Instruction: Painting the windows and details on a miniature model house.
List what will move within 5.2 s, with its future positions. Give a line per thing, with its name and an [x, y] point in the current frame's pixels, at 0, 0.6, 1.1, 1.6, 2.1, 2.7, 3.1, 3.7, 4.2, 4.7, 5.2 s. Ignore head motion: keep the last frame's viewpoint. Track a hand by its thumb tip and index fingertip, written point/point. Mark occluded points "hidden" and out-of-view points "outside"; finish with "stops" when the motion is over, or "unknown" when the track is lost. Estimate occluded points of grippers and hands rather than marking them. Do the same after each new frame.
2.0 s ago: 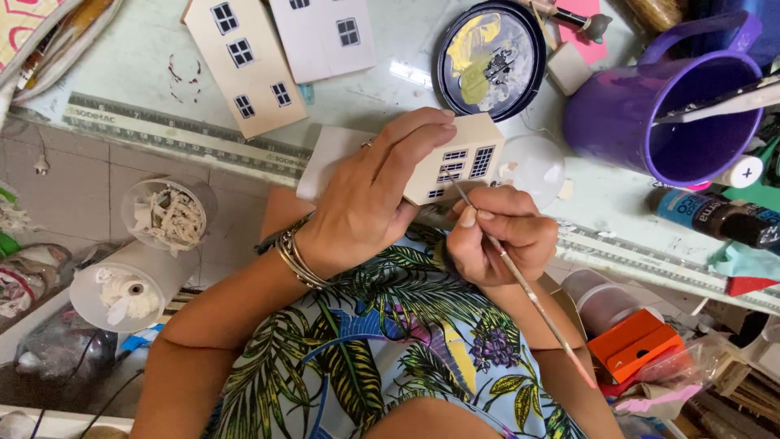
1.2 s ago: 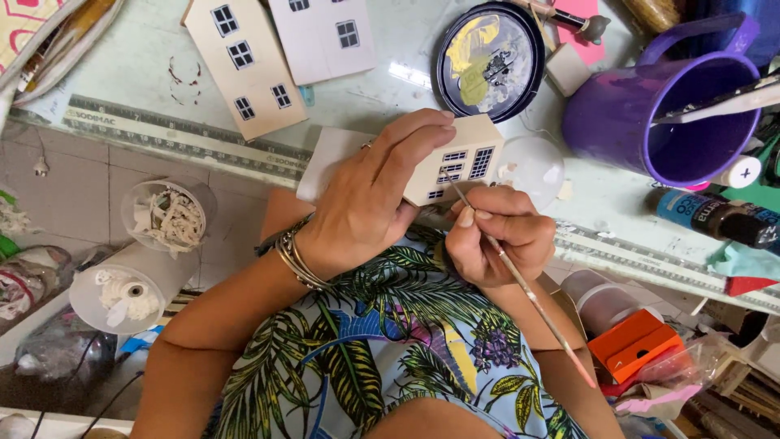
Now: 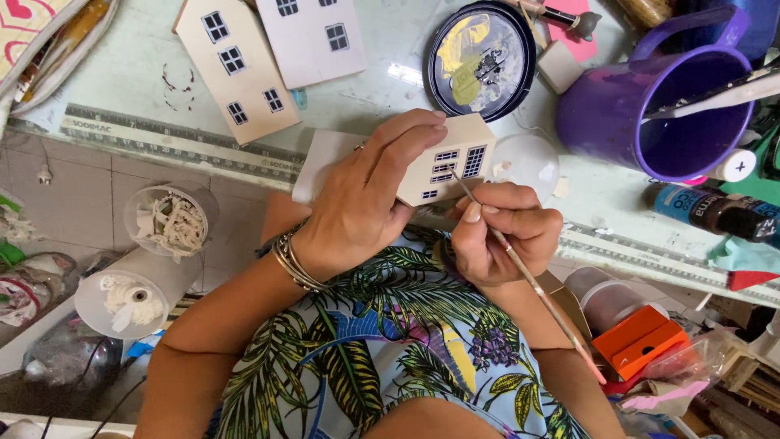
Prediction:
thin paintbrush with a pink end: [529, 277] [535, 276] [535, 276] [537, 284] [529, 287] [752, 216] [774, 213] [616, 259] [619, 256] [627, 258] [629, 259]
left hand: [396, 191]/[433, 132] [396, 194]/[435, 132] [398, 189]/[434, 130] [407, 184]/[432, 129] [407, 188]/[432, 130] [415, 178]/[446, 129] [412, 185]/[444, 130] [421, 174]/[443, 128] [416, 180]/[443, 126] [417, 179]/[442, 127] [423, 177]/[427, 127]
right hand: [472, 206]/[500, 223] [481, 205]/[506, 220] [482, 204]/[509, 220] [491, 218]/[518, 234] [489, 228]/[518, 243] [723, 132]/[729, 142] [750, 132]/[755, 131] [574, 221]/[575, 227] [574, 220]/[577, 226] [577, 220]/[578, 225] [567, 217]/[570, 215]

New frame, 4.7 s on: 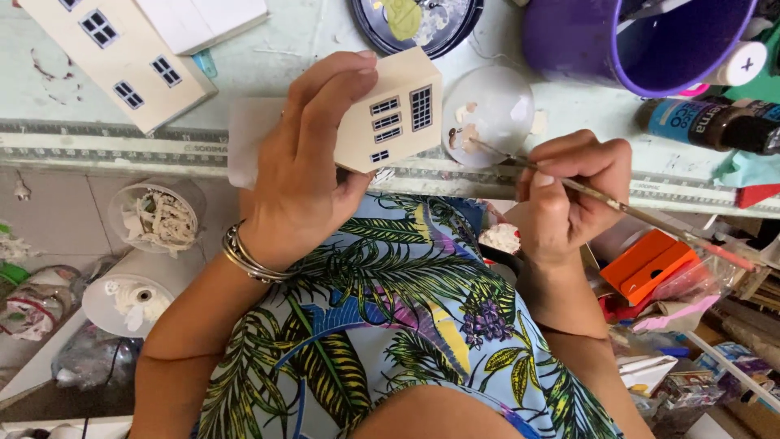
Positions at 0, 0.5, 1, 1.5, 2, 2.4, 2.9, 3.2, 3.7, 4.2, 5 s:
cream miniature house with a large gridded window: [388, 110] [380, 112] [381, 116] [379, 117] [360, 130] [327, 124] [343, 147] [346, 131] [342, 124] [360, 115] [361, 110]
thin paintbrush with a pink end: [613, 202] [615, 203] [517, 255] [493, 277] [501, 200] [462, 207] [480, 188] [477, 194] [467, 209] [521, 244] [479, 245]
left hand: [362, 146]/[362, 79] [369, 142]/[345, 81] [361, 160]/[348, 89] [359, 163]/[344, 83] [348, 168]/[286, 98] [393, 237]/[261, 26] [376, 205]/[300, 96] [363, 184]/[313, 56] [364, 185]/[302, 80] [343, 151]/[335, 92] [341, 154]/[329, 90]
right hand: [551, 165]/[554, 171] [539, 163]/[545, 160] [457, 218]/[483, 217] [434, 218]/[476, 235] [479, 177]/[490, 121] [440, 198]/[466, 142] [444, 202]/[471, 129] [438, 193]/[469, 141] [440, 199]/[456, 162] [475, 205]/[470, 196] [412, 197]/[430, 200]

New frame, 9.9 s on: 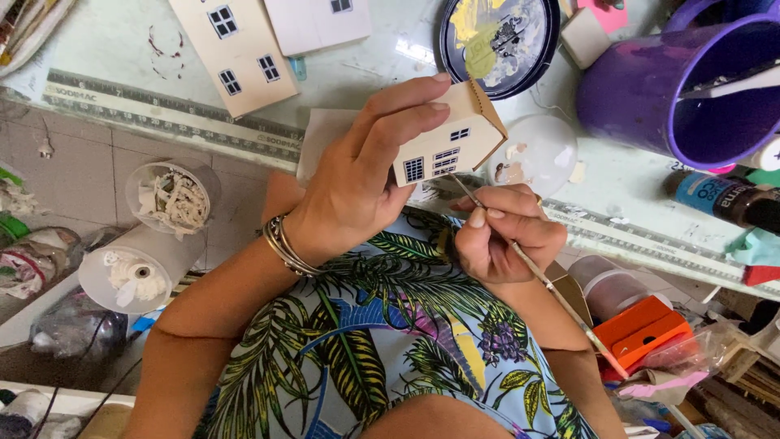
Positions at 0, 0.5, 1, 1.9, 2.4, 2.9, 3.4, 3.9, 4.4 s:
thin paintbrush with a pink end: [537, 273] [545, 269] [548, 267] [519, 274] stops
right hand: [475, 209]/[483, 218] [486, 207]/[503, 216] [492, 206]/[514, 216] [479, 218]/[487, 226] [480, 216]/[489, 223] [479, 219]/[484, 225] stops

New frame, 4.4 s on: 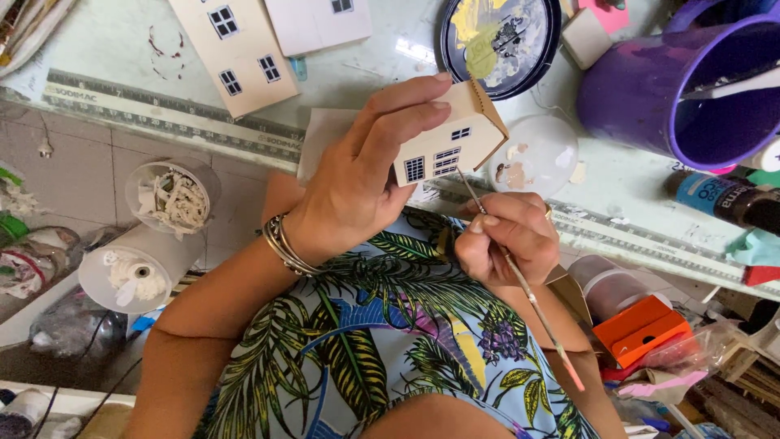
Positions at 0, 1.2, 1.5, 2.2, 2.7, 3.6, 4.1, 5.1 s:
thin paintbrush with a pink end: [519, 277] [499, 280] [499, 280] [498, 281] [503, 282] [583, 283] [574, 273] [489, 280]
left hand: [407, 166]/[440, 111] [401, 168]/[440, 112] [399, 168]/[438, 112] [401, 163]/[439, 113] [407, 164]/[440, 113] [429, 162]/[451, 113] [436, 158]/[438, 106] [402, 176]/[431, 115]
right hand: [480, 219]/[481, 225] [454, 225]/[467, 231] [456, 228]/[467, 231] [454, 227]/[466, 231] [458, 233]/[474, 237] [547, 220]/[555, 232] [535, 217]/[548, 223] [452, 227]/[471, 233]

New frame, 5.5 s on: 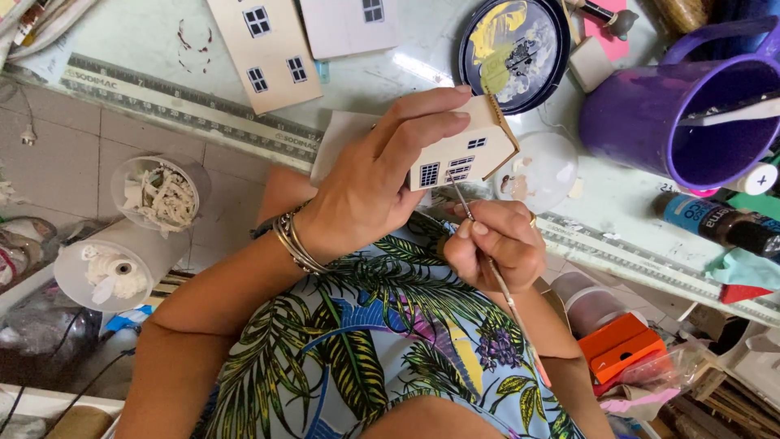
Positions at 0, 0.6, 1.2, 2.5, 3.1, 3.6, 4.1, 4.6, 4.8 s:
right hand: [464, 227]/[481, 235] [464, 227]/[482, 234] [465, 226]/[482, 235] [466, 223]/[473, 226] stops

